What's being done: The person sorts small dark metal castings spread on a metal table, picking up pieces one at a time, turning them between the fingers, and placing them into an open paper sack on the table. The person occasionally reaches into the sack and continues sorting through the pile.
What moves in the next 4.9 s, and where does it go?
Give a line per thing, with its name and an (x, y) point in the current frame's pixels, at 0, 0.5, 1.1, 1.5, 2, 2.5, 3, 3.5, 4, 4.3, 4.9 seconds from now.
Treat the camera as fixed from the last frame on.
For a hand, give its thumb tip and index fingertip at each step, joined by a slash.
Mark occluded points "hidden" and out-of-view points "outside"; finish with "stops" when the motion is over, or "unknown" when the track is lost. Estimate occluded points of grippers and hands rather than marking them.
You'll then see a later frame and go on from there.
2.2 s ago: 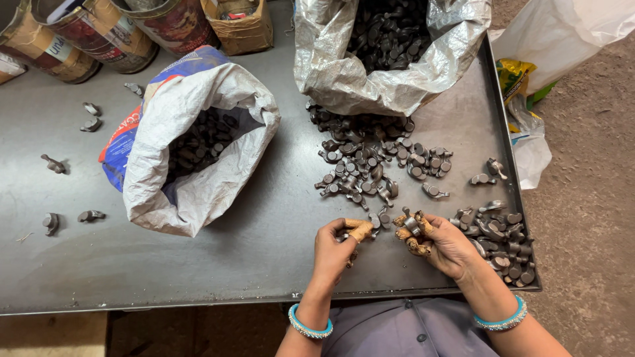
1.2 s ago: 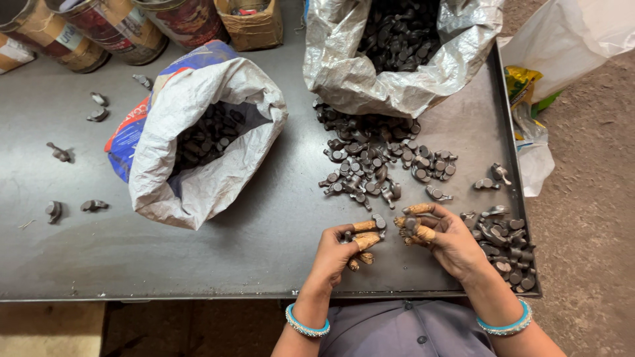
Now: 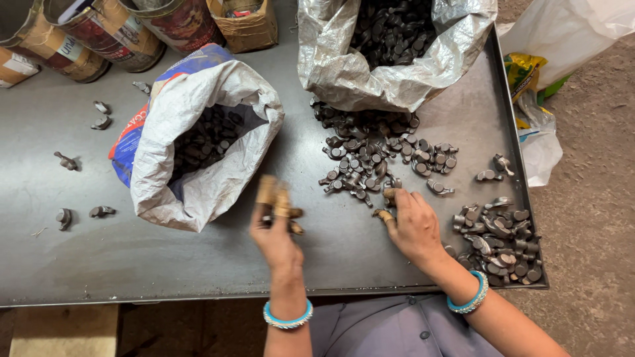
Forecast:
small dark metal casting: (389, 203) (397, 219) (373, 230) hidden hidden hidden hidden hidden hidden hidden hidden
small dark metal casting: hidden (388, 191) (388, 191) (391, 205) (395, 212) (392, 228) (352, 205) (283, 121) (184, 17) hidden hidden
small dark metal casting: hidden (398, 183) (398, 183) (398, 183) (398, 183) (398, 183) (398, 183) hidden hidden hidden (406, 202)
left hand: (286, 198)/(273, 185) (386, 227)/(383, 227) (362, 226)/(366, 233) (268, 201)/(279, 191) (346, 213)/(356, 211) (379, 223)/(381, 213) (344, 214)/(342, 208) (279, 135)/(273, 128) (183, 18)/(165, 7) (327, 194)/(334, 194) (354, 209)/(360, 210)
right hand: (380, 212)/(391, 193) (410, 216)/(404, 203) (394, 220)/(391, 206) (394, 211)/(383, 185) (408, 220)/(404, 198) (407, 232)/(403, 213) (404, 209)/(407, 184) (404, 190)/(393, 167) (408, 181)/(395, 157) (411, 171)/(399, 152) (413, 208)/(415, 191)

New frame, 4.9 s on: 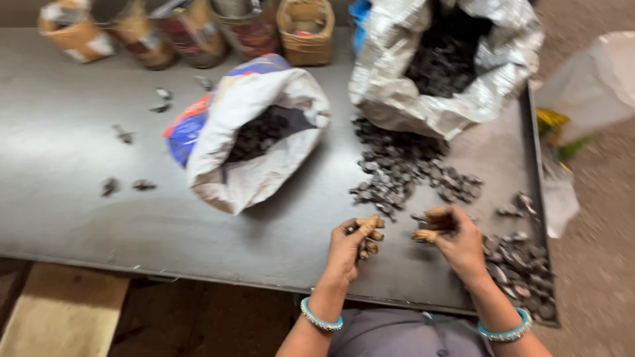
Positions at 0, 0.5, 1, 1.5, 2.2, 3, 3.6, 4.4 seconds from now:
small dark metal casting: (424, 221) (449, 243) (426, 253) (348, 200) hidden hidden hidden hidden
small dark metal casting: hidden hidden hidden (402, 218) (430, 238) (412, 262) (326, 219) hidden
small dark metal casting: hidden hidden hidden hidden hidden hidden (366, 243) (417, 251)
left hand: (373, 220)/(378, 223) (401, 245)/(406, 250) (405, 255)/(400, 238) (344, 198)/(340, 198) (366, 223)/(368, 216) (407, 255)/(400, 238) (338, 212)/(326, 203) (303, 176)/(295, 169)
right hand: (427, 231)/(432, 215) (464, 245)/(447, 238) (432, 262)/(440, 242) (413, 223)/(409, 197) (445, 236)/(423, 226) (424, 250)/(416, 234) (389, 224)/(397, 202) (415, 260)/(414, 238)

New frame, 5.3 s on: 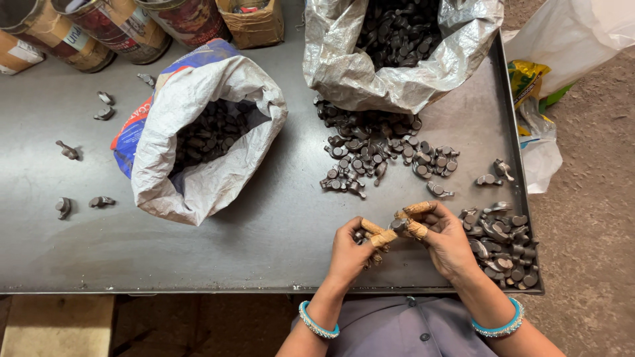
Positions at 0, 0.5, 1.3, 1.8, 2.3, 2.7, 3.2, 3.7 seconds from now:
small dark metal casting: (400, 226) (313, 204) hidden hidden hidden hidden hidden hidden
small dark metal casting: hidden (370, 199) (388, 204) (395, 211) stops
small dark metal casting: hidden hidden (338, 200) (365, 250) (356, 257) (401, 228) stops
small dark metal casting: hidden hidden (350, 186) (378, 204) stops
small dark metal casting: hidden hidden (342, 194) (376, 219) stops
left hand: (389, 235)/(380, 235) (316, 196)/(321, 197) (353, 200)/(344, 182) (354, 223)/(351, 202) (339, 215)/(335, 205) (387, 243)/(372, 231) (388, 232)/(387, 226) (384, 228)/(392, 227)
right hand: (413, 224)/(414, 210) (375, 212)/(370, 199) (401, 224)/(400, 212) (414, 236)/(415, 217) (363, 261)/(354, 253) (414, 226)/(417, 213) (418, 225)/(417, 213) (417, 221)/(408, 220)

